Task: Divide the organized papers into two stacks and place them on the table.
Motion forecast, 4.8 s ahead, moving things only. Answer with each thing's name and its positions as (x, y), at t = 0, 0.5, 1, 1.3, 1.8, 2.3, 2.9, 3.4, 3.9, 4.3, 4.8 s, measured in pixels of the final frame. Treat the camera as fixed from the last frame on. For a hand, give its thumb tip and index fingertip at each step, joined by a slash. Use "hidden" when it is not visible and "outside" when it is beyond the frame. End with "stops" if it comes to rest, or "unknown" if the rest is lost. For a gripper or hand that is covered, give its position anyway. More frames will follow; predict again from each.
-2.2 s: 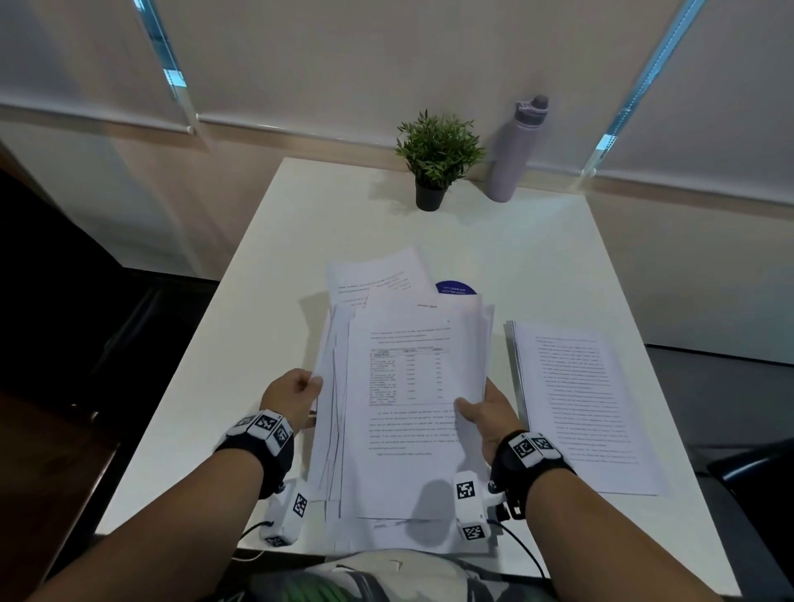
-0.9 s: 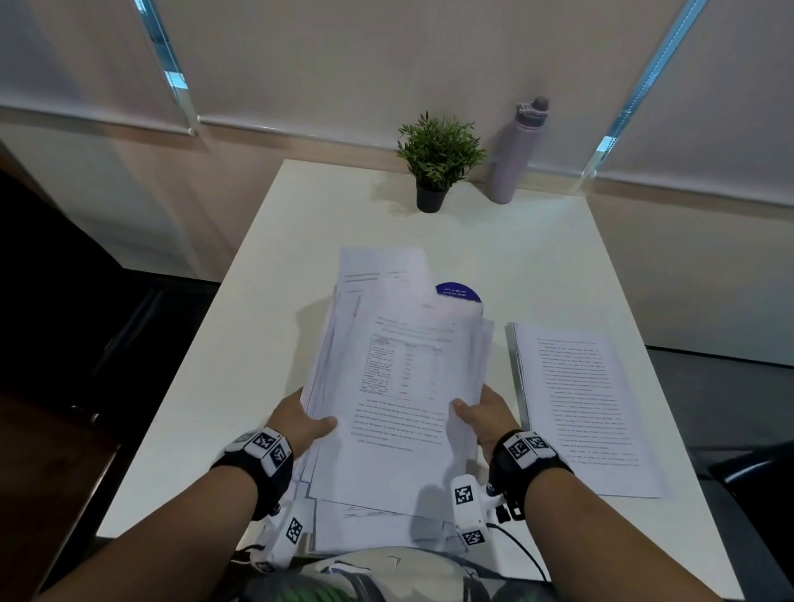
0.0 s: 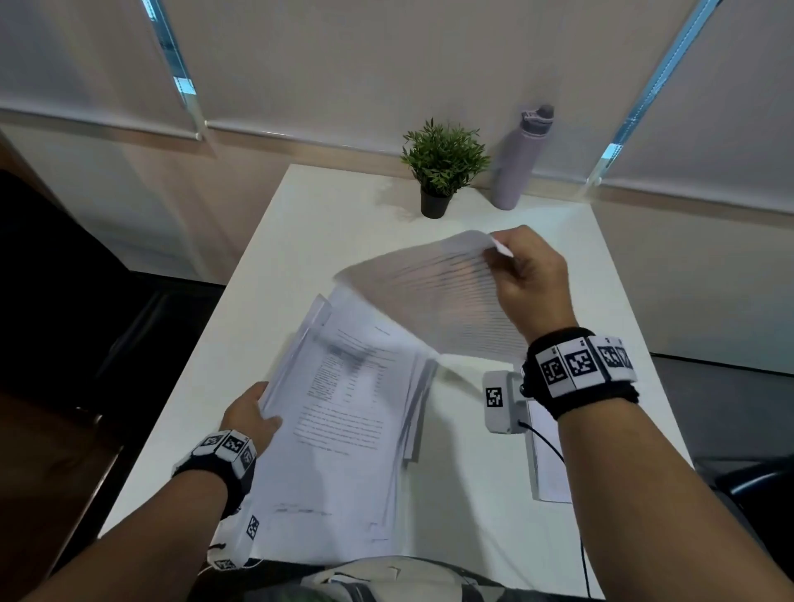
stack of loose printed papers: (345, 422) (381, 417) (392, 441) (389, 447) (395, 446) (394, 450) (411, 427) (419, 422) (423, 421) (411, 436) (390, 437)
left hand: (280, 418)/(269, 390) (318, 421)/(292, 398) (338, 446)/(311, 407) (315, 417)/(313, 390) (355, 433)/(327, 407) (366, 424)/(354, 401) (316, 408)/(301, 383) (280, 411)/(282, 402) (332, 405)/(343, 405) (295, 402)/(292, 399) (313, 397)/(309, 400)
right hand: (493, 253)/(483, 245) (448, 345)/(450, 340) (464, 383)/(465, 356) (468, 405)/(473, 387) (465, 428)/(464, 420) (456, 437)/(462, 420) (484, 405)/(482, 389) (507, 411)/(514, 396) (479, 400)/(478, 383) (492, 400)/(484, 384) (441, 376)/(429, 371)

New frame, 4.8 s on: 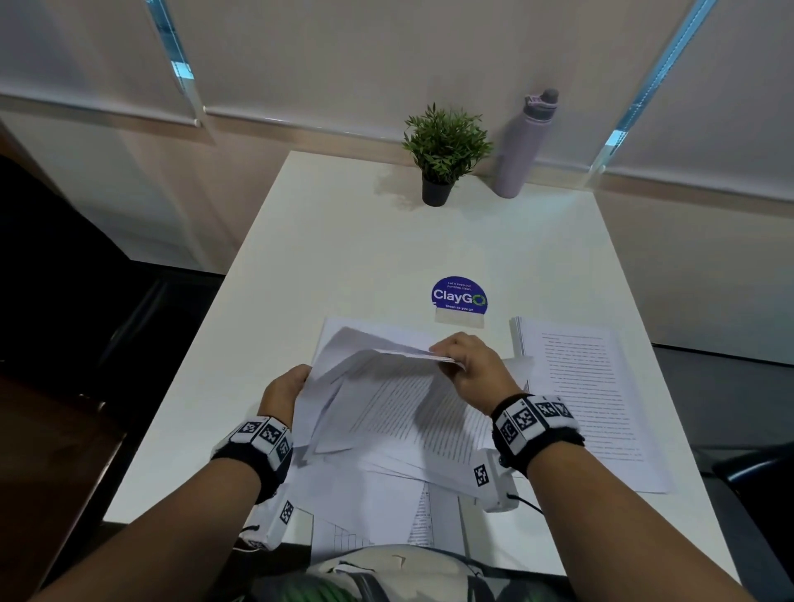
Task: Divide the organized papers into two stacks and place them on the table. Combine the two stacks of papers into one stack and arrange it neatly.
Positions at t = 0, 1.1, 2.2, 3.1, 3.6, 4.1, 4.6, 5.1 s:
stack of loose printed papers: (391, 422) (406, 410) (407, 432) (426, 289) (424, 317) (425, 318) (410, 331) (417, 326)
left hand: (315, 383)/(311, 385) (294, 377)/(295, 372) (316, 402)/(306, 393) (359, 334)/(355, 330) (363, 315)/(345, 301) (384, 317)/(370, 303) (376, 314)/(376, 307) (367, 293)/(369, 292)
right hand: (442, 362)/(430, 357) (474, 368)/(470, 348) (486, 401)/(493, 374) (481, 328)/(484, 295) (489, 318)/(499, 268) (485, 318)/(518, 264) (467, 315)/(435, 244) (477, 340)/(499, 286)

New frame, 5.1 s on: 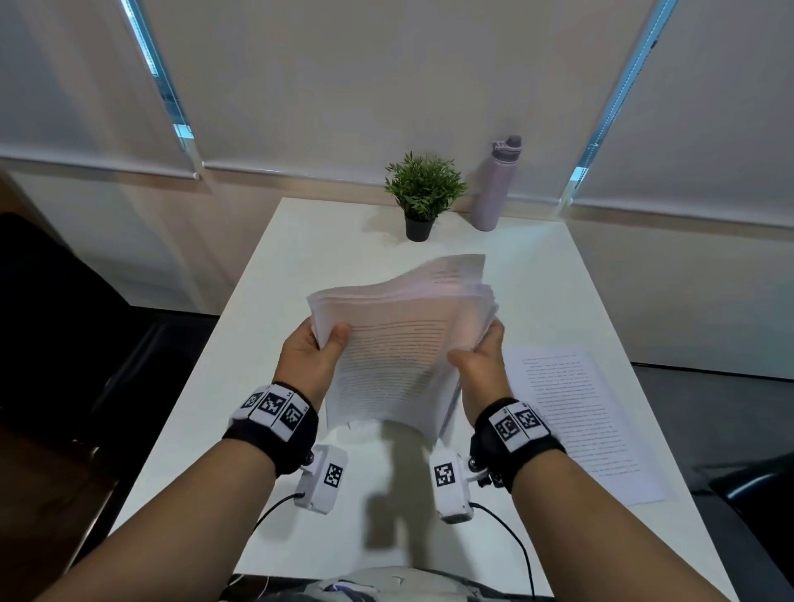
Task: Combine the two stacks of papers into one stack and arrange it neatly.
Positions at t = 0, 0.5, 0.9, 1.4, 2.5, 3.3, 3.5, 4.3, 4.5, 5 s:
stack of loose printed papers: (397, 350) (400, 361) (402, 356) (403, 352) (403, 357) (398, 354) (414, 363) (394, 453) (389, 453) (374, 442)
neat stack of printed papers: (579, 420) (579, 420) (579, 420) (579, 420) (579, 420) (579, 420) (579, 420) (560, 424) (528, 417) (458, 331)
left hand: (348, 321)/(351, 320) (370, 367)/(347, 346) (336, 289)/(340, 289) (353, 364)/(332, 322) (370, 360)/(356, 335) (364, 369)/(363, 357) (366, 366)/(369, 356) (352, 439)/(340, 440) (343, 441)/(334, 441) (324, 425)/(316, 432)
right hand: (453, 361)/(471, 310) (454, 369)/(466, 324) (473, 330)/(468, 277) (472, 361)/(482, 304) (460, 363)/(445, 321) (472, 340)/(467, 285) (489, 330)/(497, 276) (605, 449)/(624, 433) (578, 442)/(592, 435) (525, 328)/(508, 312)

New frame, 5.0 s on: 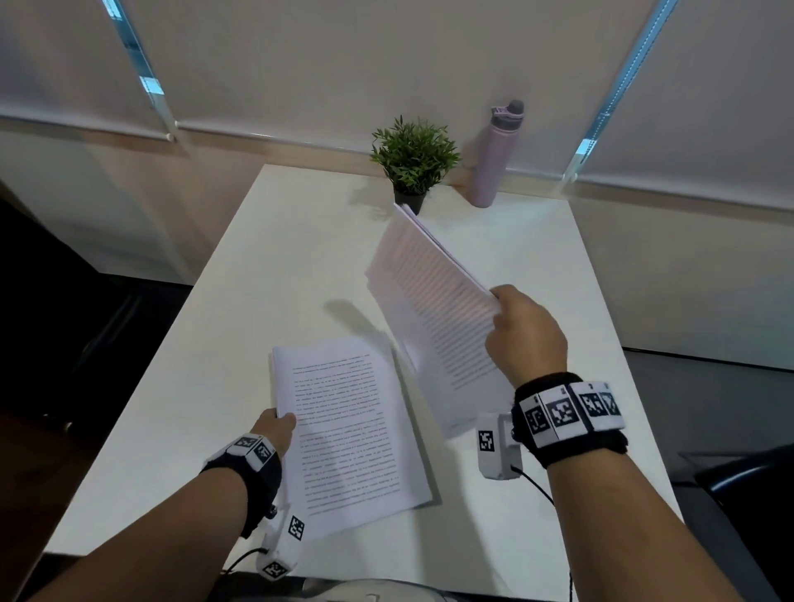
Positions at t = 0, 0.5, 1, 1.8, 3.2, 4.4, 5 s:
stack of loose printed papers: (347, 431) (345, 431) (371, 341) (360, 350) (365, 337) (323, 287) (311, 290)
neat stack of printed papers: (437, 320) (353, 422) (369, 341) (354, 354) (361, 338) (320, 287) (309, 289)
left hand: (294, 413)/(286, 419) (299, 421)/(293, 406) (304, 352)/(310, 328) (293, 336)/(272, 280) (313, 324)/(309, 306) (290, 347)/(289, 334) (294, 331)/(297, 334)
right hand: (508, 321)/(491, 303) (410, 423)/(404, 416) (425, 340)/(419, 318) (433, 337)/(449, 275) (424, 336)/(422, 308) (432, 355)/(427, 341) (425, 426)/(436, 381)

